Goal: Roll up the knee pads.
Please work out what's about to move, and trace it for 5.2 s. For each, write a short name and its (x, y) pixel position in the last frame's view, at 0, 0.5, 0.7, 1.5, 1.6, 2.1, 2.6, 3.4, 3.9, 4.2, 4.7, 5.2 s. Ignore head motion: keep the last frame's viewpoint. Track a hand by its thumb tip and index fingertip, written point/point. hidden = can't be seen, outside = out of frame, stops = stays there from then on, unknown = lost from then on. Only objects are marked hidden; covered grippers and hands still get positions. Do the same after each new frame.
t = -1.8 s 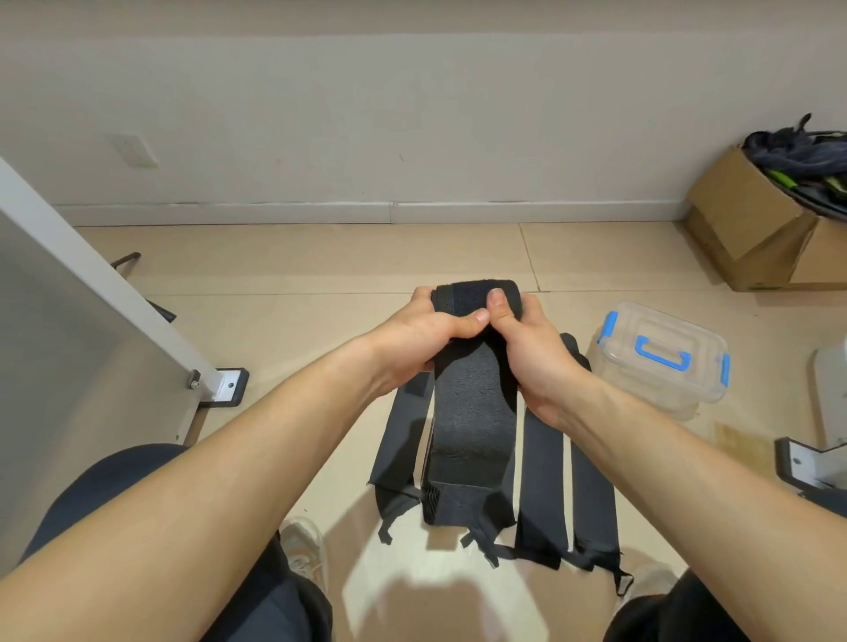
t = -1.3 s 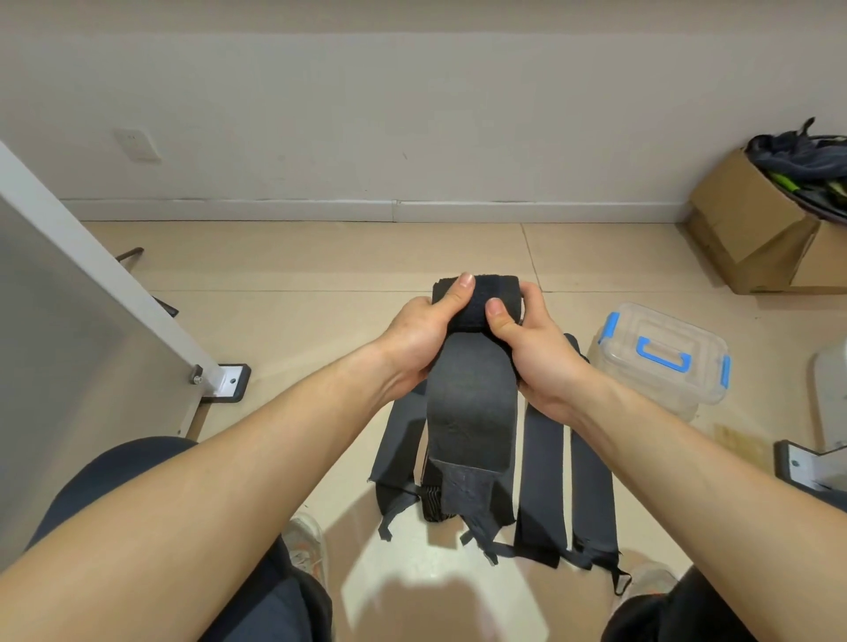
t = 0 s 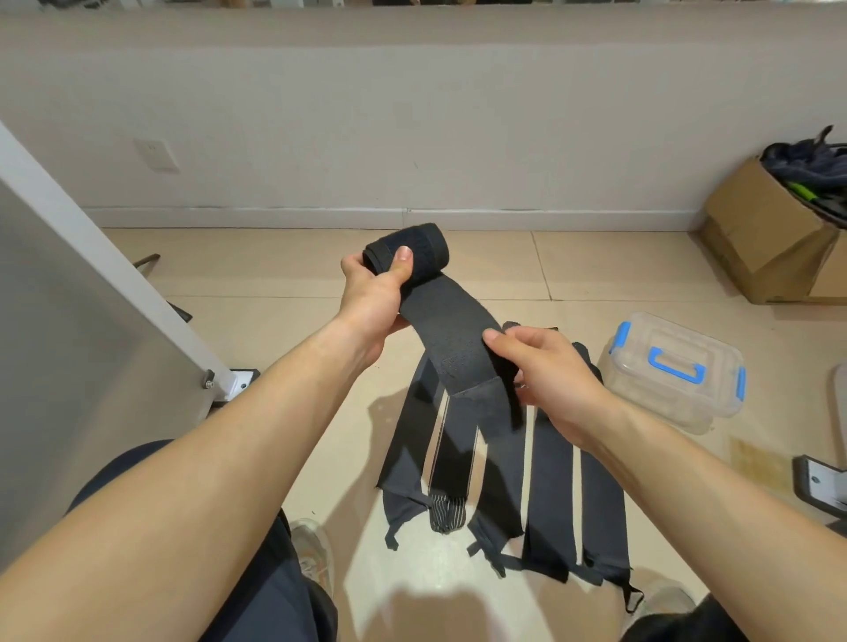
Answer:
black knee wrap with grey lettering: (439, 311) (466, 332) (466, 337) (498, 360) (500, 361) (491, 357) (452, 320) (461, 304) (480, 312) (473, 305) (493, 330) (518, 324)
left hand: (405, 248)/(384, 255) (441, 281)/(415, 251) (439, 279)/(415, 247) (493, 336)/(484, 283) (495, 331)/(487, 284) (494, 291)/(504, 310) (426, 254)/(436, 265) (458, 286)/(427, 260) (477, 312)/(449, 273) (471, 314)/(447, 279) (474, 333)/(496, 307) (523, 327)/(516, 317)
right hand: (485, 329)/(483, 368) (492, 332)/(487, 358) (488, 346)/(479, 366) (512, 280)/(493, 300) (509, 283)/(493, 301) (497, 295)/(494, 289) (482, 334)/(497, 331) (498, 308)/(496, 333) (515, 304)/(507, 319) (526, 331)/(505, 285) (514, 304)/(523, 297) (526, 289)/(543, 296)

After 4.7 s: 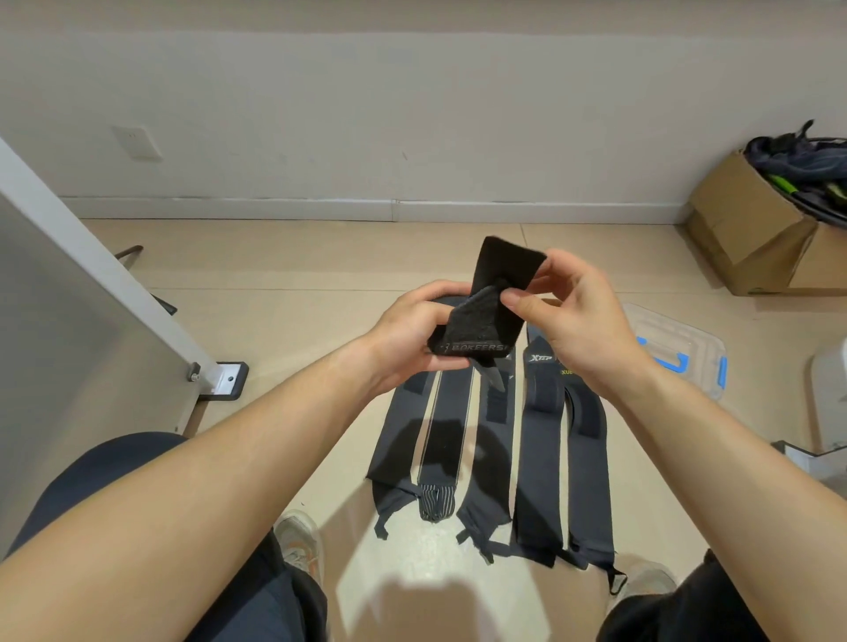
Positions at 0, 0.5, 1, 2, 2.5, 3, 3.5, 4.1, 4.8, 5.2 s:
black knee wrap with grey lettering: (479, 318) (504, 311) (505, 318) (513, 338) (475, 298) (463, 305) (452, 318) (458, 307) (464, 317) (455, 324)
left hand: (460, 321)/(483, 295) (509, 315)/(502, 305) (519, 339)/(469, 274) (524, 366)/(516, 301) (475, 289)/(462, 277) (469, 285)/(468, 311) (456, 292)/(462, 307) (473, 294)/(471, 295) (499, 303)/(492, 306) (481, 312)/(485, 315)
right hand: (500, 292)/(509, 285) (512, 277)/(529, 283) (517, 279)/(532, 302) (506, 307)/(497, 311) (520, 282)/(492, 315) (492, 324)/(485, 313) (514, 318)/(498, 284) (496, 309)/(493, 272) (475, 316)/(490, 276) (469, 281)/(434, 304)

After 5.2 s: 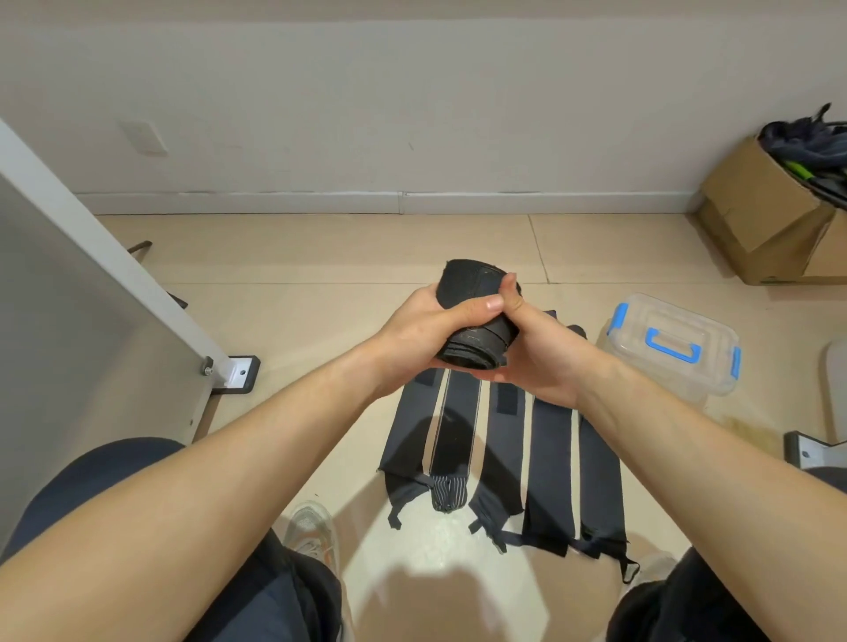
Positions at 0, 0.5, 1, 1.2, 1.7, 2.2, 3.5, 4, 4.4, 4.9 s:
black knee wrap with grey lettering: (475, 315) (420, 320) (381, 346) (368, 349) (359, 354) (368, 369) stops
black knee wrap with yellow lettering: (414, 416) (414, 416) (414, 416) (414, 416) (414, 416) (414, 416) (420, 342) (453, 320) (492, 267) (487, 302)
left hand: (500, 304)/(503, 307) (438, 291)/(431, 296) (380, 343)/(367, 344) (361, 361)/(358, 355) (347, 379)/(347, 365) (390, 449)/(379, 447) (410, 323)/(416, 327) (419, 205)/(435, 214) (474, 227)/(493, 226) (478, 224)/(494, 221)
right hand: (488, 273)/(449, 296) (438, 298)/(422, 312) (388, 357)/(397, 345) (372, 369)/(388, 352) (357, 381)/(379, 361) (430, 443)/(432, 436) (426, 348)/(419, 318) (450, 207)/(451, 206) (511, 202)/(544, 197) (515, 236)/(509, 238)

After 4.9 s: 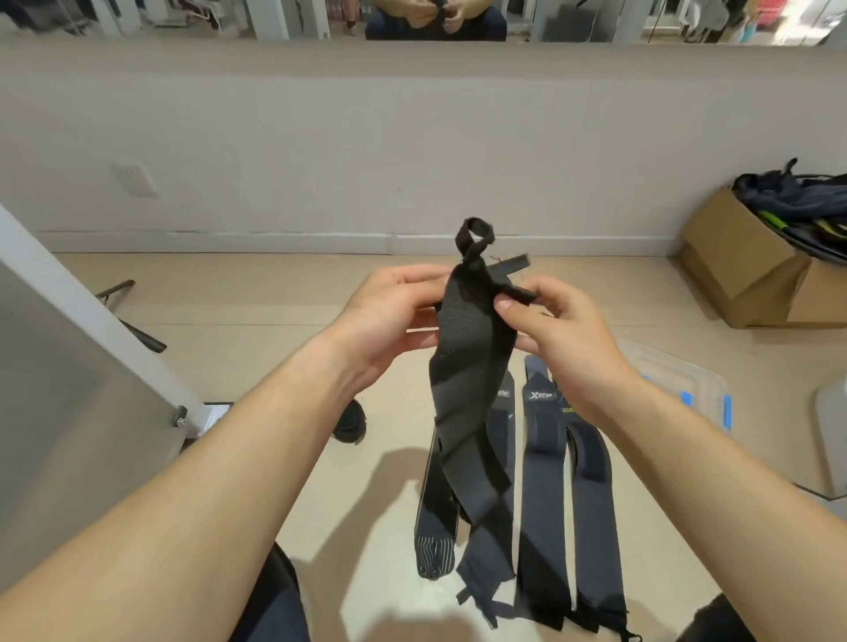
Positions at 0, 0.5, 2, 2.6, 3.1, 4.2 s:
black knee wrap with yellow lettering: (470, 364) (475, 362) (483, 373) (481, 381) (491, 383) (495, 383)
left hand: (458, 288)/(476, 284) (457, 305)/(481, 310) (466, 279)/(474, 303) (467, 292)/(465, 290) (462, 294)/(448, 297) (478, 295)/(472, 289)
right hand: (497, 300)/(490, 303) (486, 326)/(521, 332) (495, 310)/(524, 277) (490, 322)/(499, 308) (499, 322)/(513, 314) (503, 320)/(523, 318)

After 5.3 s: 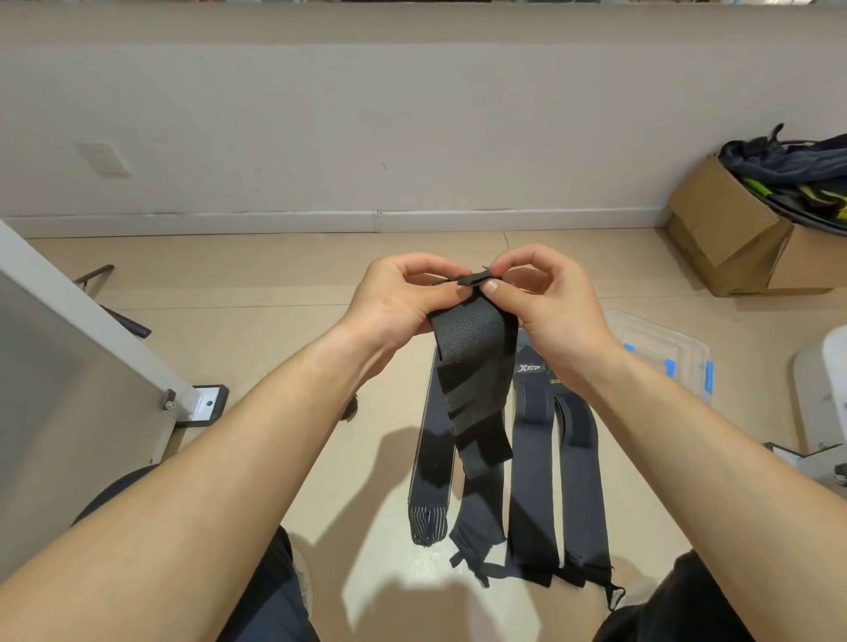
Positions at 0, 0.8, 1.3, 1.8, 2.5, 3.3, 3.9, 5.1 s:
black knee wrap with yellow lettering: (475, 360) (471, 369) (467, 375) (448, 376) (470, 372) (470, 368) (473, 373) (459, 384)
left hand: (469, 294)/(469, 280) (472, 298)/(472, 292) (467, 298)/(467, 298) (474, 304)/(474, 290) (470, 311)/(476, 281) (469, 286)/(473, 270) (467, 307)/(471, 284) (457, 297)/(450, 278)
right hand: (482, 288)/(490, 274) (474, 306)/(485, 272) (475, 303)/(481, 285) (476, 302)/(487, 290) (476, 296)/(484, 286) (482, 289)/(484, 273) (475, 284)/(475, 282) (478, 263)/(474, 284)

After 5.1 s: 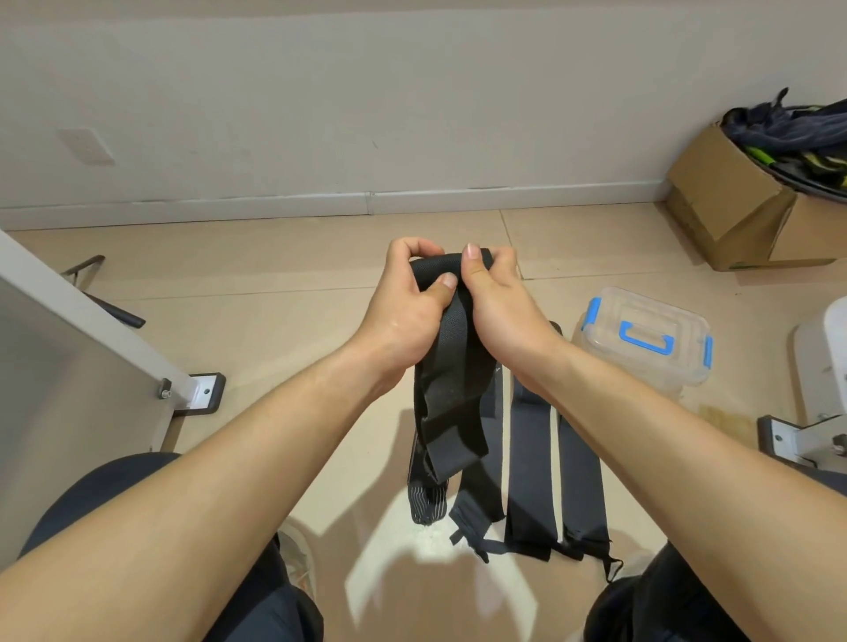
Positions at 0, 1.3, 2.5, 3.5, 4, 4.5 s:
left hand: (446, 275)/(439, 255) (440, 252)/(452, 269) (447, 251)/(454, 294) (436, 260)/(460, 295) (444, 283)/(435, 272) (473, 286)/(447, 294)
right hand: (467, 238)/(464, 261) (465, 263)/(454, 273) (457, 279)/(451, 271) (457, 274)/(448, 277) (469, 256)/(443, 288) (467, 265)/(457, 287)

